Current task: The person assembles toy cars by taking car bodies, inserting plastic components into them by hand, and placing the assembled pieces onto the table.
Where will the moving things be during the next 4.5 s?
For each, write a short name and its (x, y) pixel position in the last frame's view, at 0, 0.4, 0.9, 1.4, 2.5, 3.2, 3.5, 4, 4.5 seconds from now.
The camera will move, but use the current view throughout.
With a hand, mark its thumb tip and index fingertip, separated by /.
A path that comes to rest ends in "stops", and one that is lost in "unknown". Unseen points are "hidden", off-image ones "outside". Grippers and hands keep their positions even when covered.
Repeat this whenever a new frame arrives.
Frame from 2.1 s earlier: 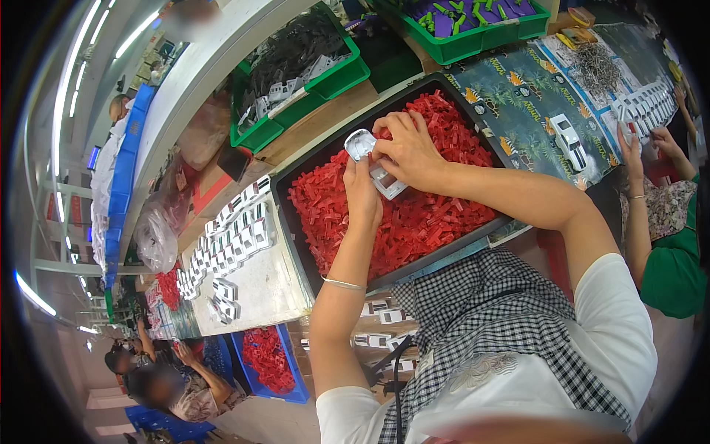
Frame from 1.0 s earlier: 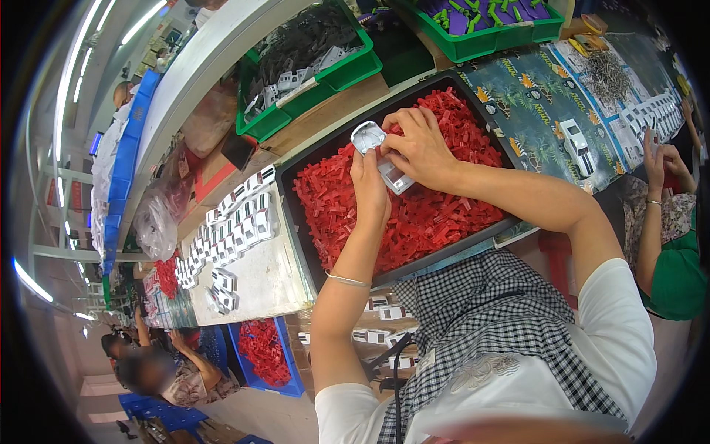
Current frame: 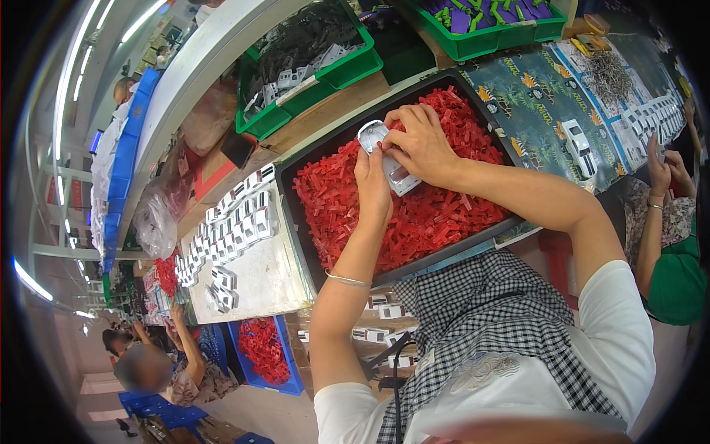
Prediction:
white toy car body: (388, 158) (384, 160) (389, 162) (392, 161) (252, 262) (228, 285) stops
white toy car body: (579, 149) (579, 149) (579, 149) (579, 149) (581, 139) (593, 129) (454, 167) (365, 168) (383, 168)
left hand: (376, 148)/(381, 135) (378, 147)/(382, 139) (386, 149)/(389, 146) (391, 151)/(393, 143) (266, 263)/(248, 254) (244, 263)/(226, 261) (364, 209)/(342, 170) (363, 146)/(367, 141) (365, 141)/(384, 135)
right hand: (394, 150)/(394, 145) (391, 146)/(387, 119) (391, 147)/(386, 129) (393, 148)/(390, 130) (586, 159)/(593, 142) (614, 145)/(615, 132) (489, 149)/(480, 139) (451, 187)/(445, 181) (398, 154)/(388, 149)

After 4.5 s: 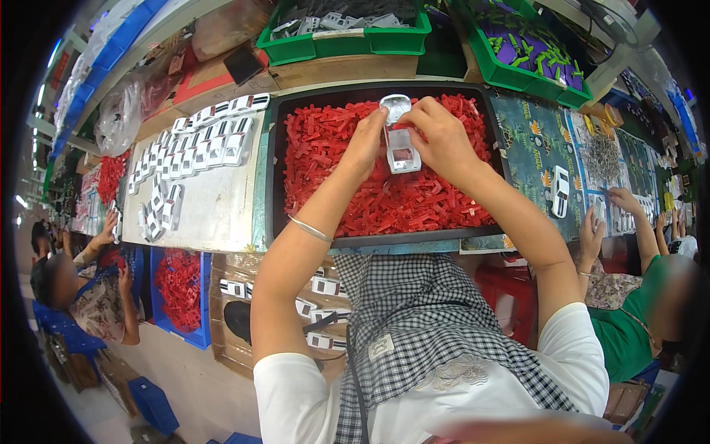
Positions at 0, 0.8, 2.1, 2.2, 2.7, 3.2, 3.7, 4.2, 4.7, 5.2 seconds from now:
white toy car body: (399, 134) (397, 133) (396, 135) (399, 135) (399, 136) (404, 140) (414, 139) hidden hidden hidden
white toy car body: (559, 191) (559, 191) (559, 191) (559, 191) (559, 191) (559, 191) (559, 191) (556, 188) (550, 182) (542, 152)
left hand: (381, 108)/(398, 111) (385, 108)/(399, 112) (388, 110)/(401, 114) (391, 110)/(404, 115) (403, 123)/(405, 121) (404, 131)/(402, 128) (387, 127)/(387, 117) (194, 184)/(176, 184) (189, 189)/(178, 184) (339, 162)/(331, 111)
right hand: (411, 130)/(406, 121) (406, 130)/(406, 121) (407, 131)/(408, 124) (409, 130)/(411, 124) (416, 124)/(420, 96) (407, 130)/(409, 114) (399, 128)/(405, 109) (541, 207)/(558, 199) (532, 197)/(551, 184) (563, 171)/(559, 158)

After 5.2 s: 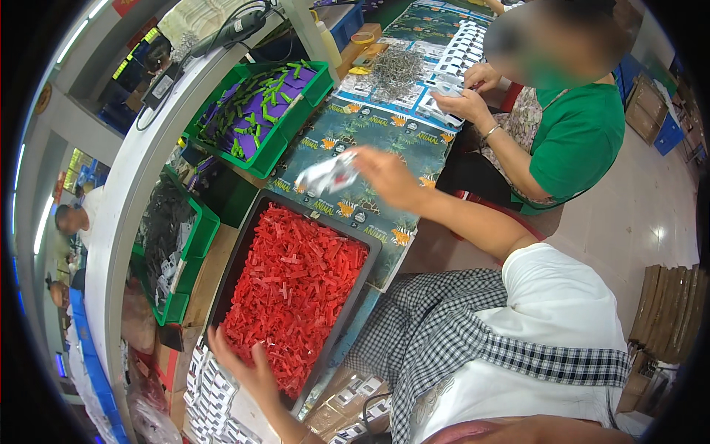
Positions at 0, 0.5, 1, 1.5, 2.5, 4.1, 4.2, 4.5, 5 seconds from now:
white toy car body: (330, 174) (248, 293) (249, 297) (257, 289) (253, 287) (267, 278) stops
left hand: (255, 344)/(219, 330) (231, 288)/(239, 281) (234, 292)/(236, 285) (237, 289)/(242, 279) (234, 290)/(238, 280) (253, 276)/(252, 267) stops
right hand: (354, 162)/(345, 156) (288, 263)/(285, 257) (253, 278)/(253, 273) (255, 293)/(255, 288) (253, 294)/(251, 289) (263, 270)/(259, 270) (264, 270)/(260, 270) (262, 270)/(254, 269) (260, 269)/(240, 254)

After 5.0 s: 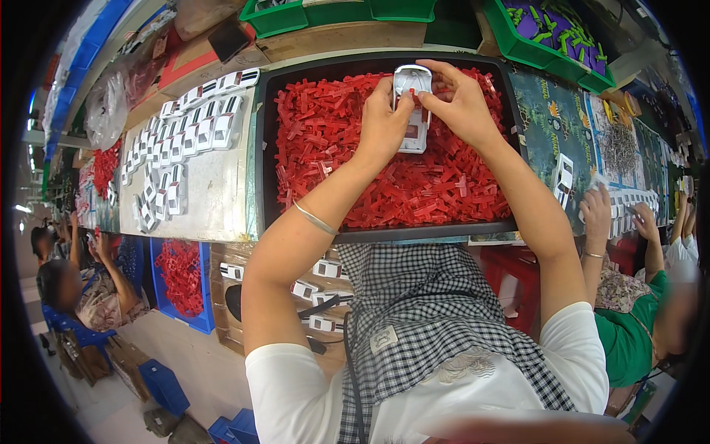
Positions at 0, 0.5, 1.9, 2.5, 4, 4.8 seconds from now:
white toy car body: (412, 109) (415, 113) (203, 170) (189, 185) (185, 193) (185, 193)
left hand: (409, 93)/(408, 88) (414, 98)/(409, 88) (200, 165)/(190, 159) (194, 182)/(186, 176) (169, 363)/(106, 311) outside/(192, 436)

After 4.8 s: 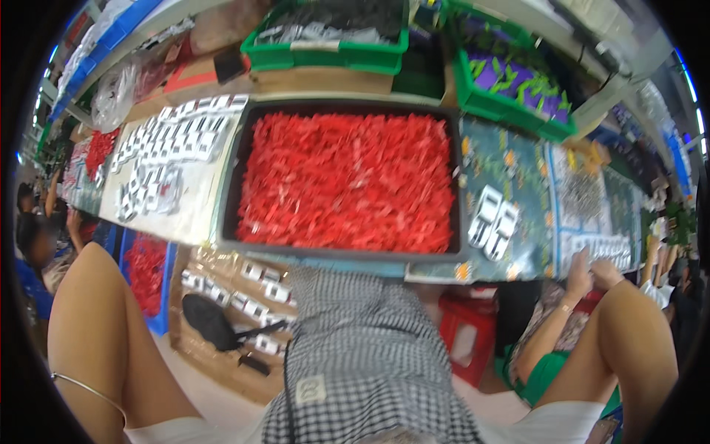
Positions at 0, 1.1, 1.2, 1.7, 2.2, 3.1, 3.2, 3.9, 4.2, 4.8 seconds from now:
white toy car body: hidden (526, 230) (526, 230) (541, 228) (384, 147) (360, 129) (358, 132) (360, 141) (362, 147) (375, 155)
small red plastic insert: hidden hidden hidden hidden hidden hidden (428, 131) (370, 131) hidden hidden
left hand: (147, 346)/(119, 295) (326, 409)/(340, 419) (349, 319)/(370, 318) (397, 173)/(407, 159) (383, 137)/(402, 152) (348, 114)/(372, 114) (346, 116)/(371, 118) (363, 130)/(373, 126) (368, 134)/(378, 138) (378, 149)/(382, 144)
right hand: (667, 212)/(642, 163) (483, 262)/(495, 252) (498, 260)/(521, 242) (548, 246)/(553, 242) (433, 137)/(431, 127) (404, 184)/(405, 181) (403, 163)/(405, 160) (380, 140)/(375, 131) (380, 140)/(393, 108) (379, 146)/(384, 131)

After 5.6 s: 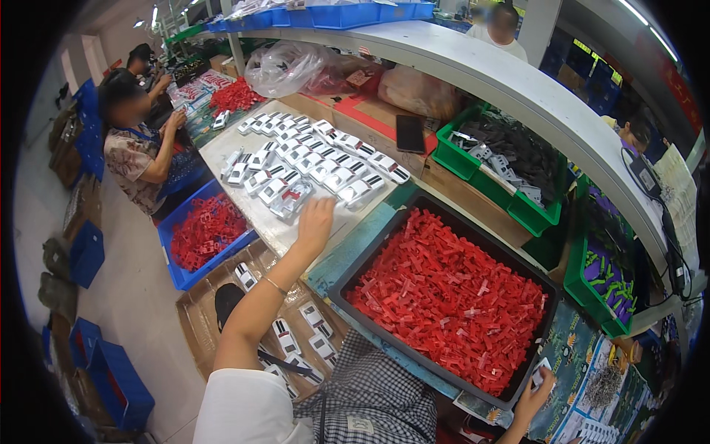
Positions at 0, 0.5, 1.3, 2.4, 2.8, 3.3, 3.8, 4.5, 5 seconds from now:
white toy car body: (292, 200) (296, 193) (291, 193) hidden hidden (307, 196) stops
white toy car body: (540, 374) (539, 387) (541, 386) (544, 378) (554, 354) (492, 274) (491, 275) (491, 282) (491, 281)
white toy car body: (382, 255) (324, 230) (324, 230) hidden hidden hidden hidden hidden hidden
left hand: (330, 219)/(331, 200) (297, 211)/(294, 194) (300, 203)/(298, 183) (333, 190)/(346, 173) (488, 343)/(531, 331) (494, 260)/(498, 268) (492, 252)/(498, 264) (492, 261)/(496, 272) (496, 258)/(499, 271)
right hand: (530, 379)/(541, 370) (522, 377)/(542, 372) (525, 378)/(544, 374) (518, 394)/(536, 389) (555, 372)/(561, 357) (489, 337)/(490, 331) (489, 326)/(494, 315) (489, 288)/(493, 291) (489, 299)/(489, 291)

